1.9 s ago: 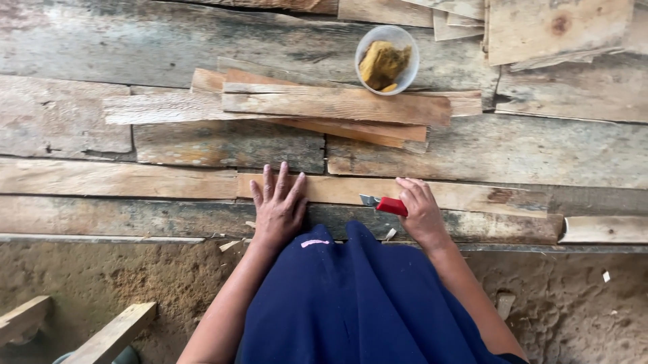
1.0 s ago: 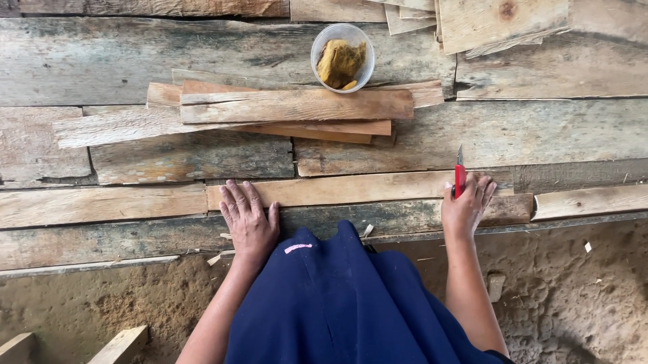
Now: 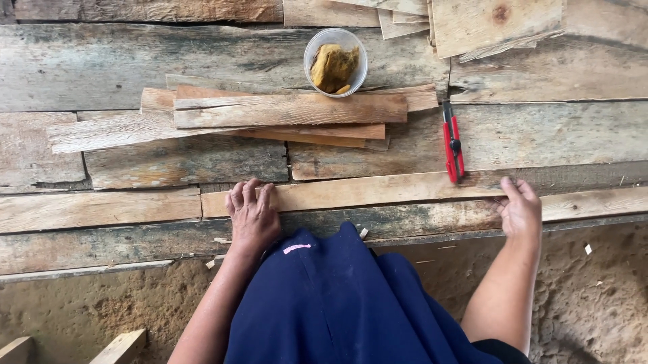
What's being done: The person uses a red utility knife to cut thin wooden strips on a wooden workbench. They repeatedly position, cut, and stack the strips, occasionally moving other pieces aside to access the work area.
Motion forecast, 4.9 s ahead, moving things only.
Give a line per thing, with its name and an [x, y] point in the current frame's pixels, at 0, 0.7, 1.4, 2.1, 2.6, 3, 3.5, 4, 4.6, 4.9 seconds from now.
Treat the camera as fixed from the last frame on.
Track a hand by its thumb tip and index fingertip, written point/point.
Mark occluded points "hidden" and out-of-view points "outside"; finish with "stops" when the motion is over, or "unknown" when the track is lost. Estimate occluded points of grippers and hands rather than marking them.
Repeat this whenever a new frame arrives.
red utility knife: [453, 145] [453, 145] [453, 145] [458, 134] [362, 191] [354, 203] [358, 219] [351, 198] [357, 207] [357, 219]
pale thin wood strip: [359, 191] [360, 206] [237, 209] [232, 190] [225, 189] stops
left hand: [269, 214]/[271, 188] [300, 196]/[281, 204] [271, 205]/[262, 189] [287, 188]/[282, 158] [335, 189]/[322, 151] stops
right hand: [504, 181]/[504, 182] [553, 199]/[554, 200] [429, 170]/[414, 169] [450, 151]/[458, 141] [355, 192]/[360, 189] [339, 178]/[348, 176] [340, 190]/[350, 188] [343, 198]/[353, 198] [340, 178]/[349, 177] [340, 188]/[348, 189]

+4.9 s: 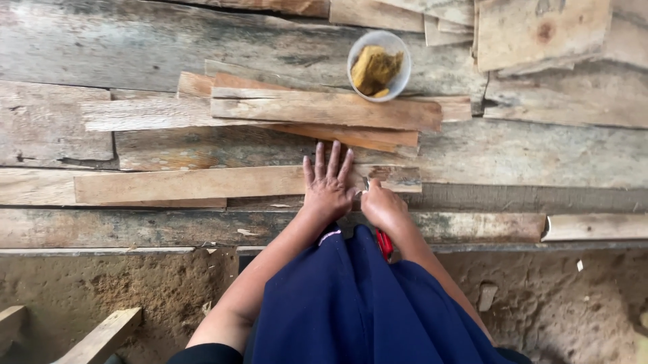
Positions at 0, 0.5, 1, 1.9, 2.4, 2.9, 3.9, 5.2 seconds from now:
red utility knife: [378, 222] [369, 205] [377, 214] [407, 228] [461, 173] [461, 173] [461, 173] [475, 171]
pale thin wood strip: [248, 182] [251, 181] [251, 181] [252, 183] [252, 189] [223, 204] [239, 225] [310, 206]
left hand: [357, 193]/[351, 153] [358, 192]/[350, 153] [357, 192]/[350, 152] [356, 195]/[355, 157] [359, 185]/[366, 168] [375, 194]/[379, 180] [373, 218]/[394, 197] [328, 202]/[329, 183]
right hand: [366, 191]/[372, 192] [367, 208]/[373, 209] [363, 182]/[371, 180] [394, 203]/[400, 202] [418, 169]/[420, 163] [382, 188]/[385, 182] [370, 222]/[369, 205] [463, 183]/[472, 179]

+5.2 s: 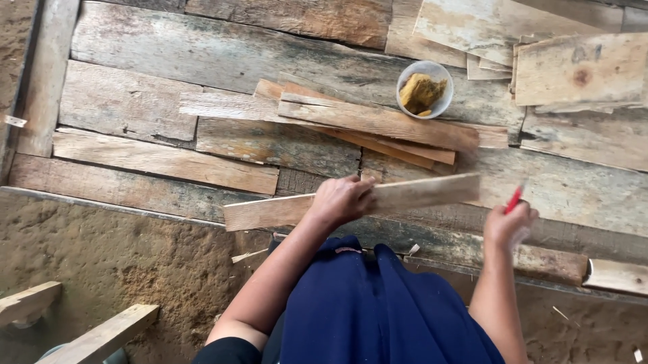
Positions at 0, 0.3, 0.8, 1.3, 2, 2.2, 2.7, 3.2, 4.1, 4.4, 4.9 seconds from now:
red utility knife: [514, 199] [429, 211] [445, 207] [457, 205] [483, 201] [512, 208] [447, 200] [431, 190] [480, 204] [520, 225] [519, 219]
pale thin wood strip: [354, 200] [384, 211] [404, 203] [405, 179] [520, 127] [430, 177] [406, 210] [398, 206] [389, 205] [391, 209] [394, 207]
left hand: [372, 198]/[374, 183] [391, 206]/[393, 197] [278, 175]/[283, 170] [275, 164]/[280, 159] [371, 195]/[391, 173] [337, 186]/[359, 173] [338, 184]/[347, 185] [360, 209]/[363, 183] [358, 210]/[361, 184] [357, 208]/[354, 181] [356, 207]/[354, 183]
right hand: [502, 212]/[511, 207] [423, 229]/[426, 198] [441, 231]/[446, 196] [437, 223]/[459, 196] [470, 181]/[476, 180] [513, 189]/[511, 186] [428, 206]/[437, 200] [420, 202]/[425, 201] [467, 210]/[472, 208] [498, 223]/[507, 229] [498, 221]/[506, 223]

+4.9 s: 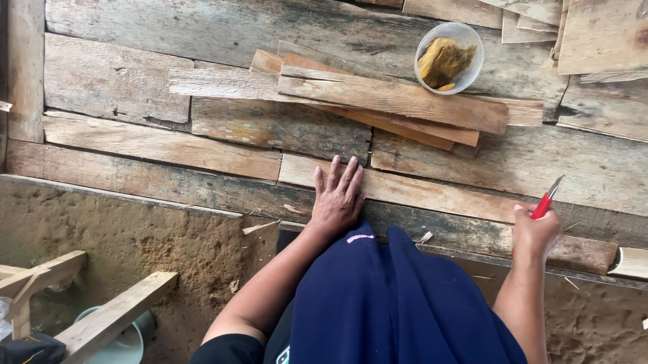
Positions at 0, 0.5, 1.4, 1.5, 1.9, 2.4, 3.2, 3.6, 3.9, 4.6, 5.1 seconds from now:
red utility knife: [543, 206] [542, 204] [387, 108] [389, 116] [517, 107] [621, 216] [633, 253] [637, 256] [630, 255] [605, 217] [606, 218]
reddish wood strip with a split end: [392, 98] [392, 98] [397, 99] [400, 106] [525, 81] [621, 183] outside outside outside [644, 231] [640, 229]
left hand: [364, 194]/[362, 168] [364, 195]/[361, 168] [355, 190]/[359, 168] [352, 182]/[355, 160] [419, 206]/[430, 180] [466, 212]/[480, 199] [524, 222]/[539, 206] [540, 227]/[556, 205] [535, 227]/[553, 204] [529, 228]/[546, 204] [530, 228]/[546, 203]
right hand: [519, 207]/[528, 209] [517, 206]/[528, 208] [398, 120]/[397, 98] [407, 127]/[396, 91] [475, 115]/[531, 93] [598, 195]/[609, 202] [622, 234]/[634, 239] [625, 236]/[633, 241] [621, 235]/[628, 240] [592, 223]/[608, 212] [592, 225]/[606, 214]

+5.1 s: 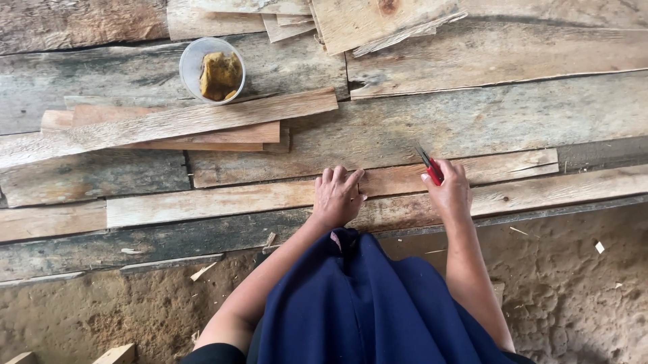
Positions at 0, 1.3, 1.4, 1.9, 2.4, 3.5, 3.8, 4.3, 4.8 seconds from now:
red utility knife: [433, 170] [368, 150] [327, 150] [259, 125] [252, 146] [280, 135] [266, 136] [256, 93] [300, 116]
bundle of thin wood strips: [170, 123] [170, 123] [170, 123] [174, 129] [154, 146] [163, 160] [167, 171] [145, 186] [126, 187]
clear plastic cup of yellow putty: [212, 71] [212, 71] [212, 71] [212, 71] [212, 71] [212, 71] [212, 71] [217, 73] [264, 119]
left hand: [361, 200]/[362, 174] [307, 173]/[303, 154] [267, 164]/[253, 148] [219, 147]/[214, 154] [199, 131]/[204, 151] [222, 168]/[229, 171] [238, 183]/[233, 176] [211, 182]/[215, 182] [200, 188]/[193, 215]
right hand: [425, 180]/[434, 167] [366, 154]/[363, 138] [323, 159]/[323, 133] [260, 148]/[261, 102] [259, 164]/[245, 129] [262, 149]/[261, 130] [261, 163]/[255, 146] [233, 89]/[249, 83] [288, 126]/[288, 115]

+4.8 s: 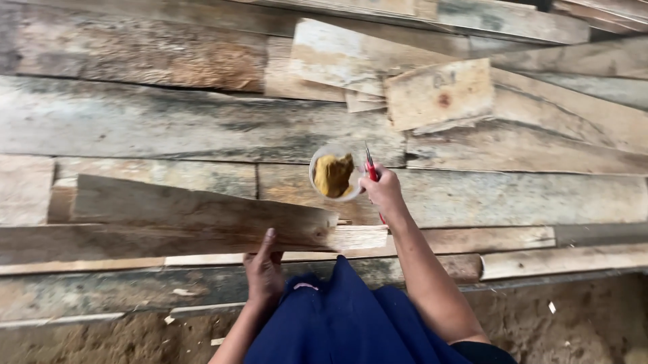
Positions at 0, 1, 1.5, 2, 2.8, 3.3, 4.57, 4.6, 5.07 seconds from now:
red utility knife: [373, 176] [566, 194] [553, 251] outside [637, 177] [579, 140] [524, 54] [523, 53] [543, 59]
bundle of thin wood strips: [192, 222] [394, 217] [416, 207] [554, 171] [571, 178] [538, 180] stops
clear plastic cup of yellow putty: [337, 173] [531, 182] [528, 185] [528, 185] [504, 196] [491, 205] stops
left hand: [272, 231]/[265, 257] [462, 236]/[463, 246] [489, 250]/[477, 234] [594, 230]/[577, 205] [507, 205]/[497, 198] [562, 146]/[538, 136] [510, 121]/[506, 123] [511, 121]/[507, 123] [517, 120]/[502, 122]
right hand: [362, 183]/[359, 173] [555, 195]/[552, 193] [549, 260]/[543, 235] outside/[644, 207] [641, 189]/[631, 188] [575, 151]/[580, 137] [523, 63]/[523, 49] [523, 61]/[524, 49] [543, 73]/[538, 64]

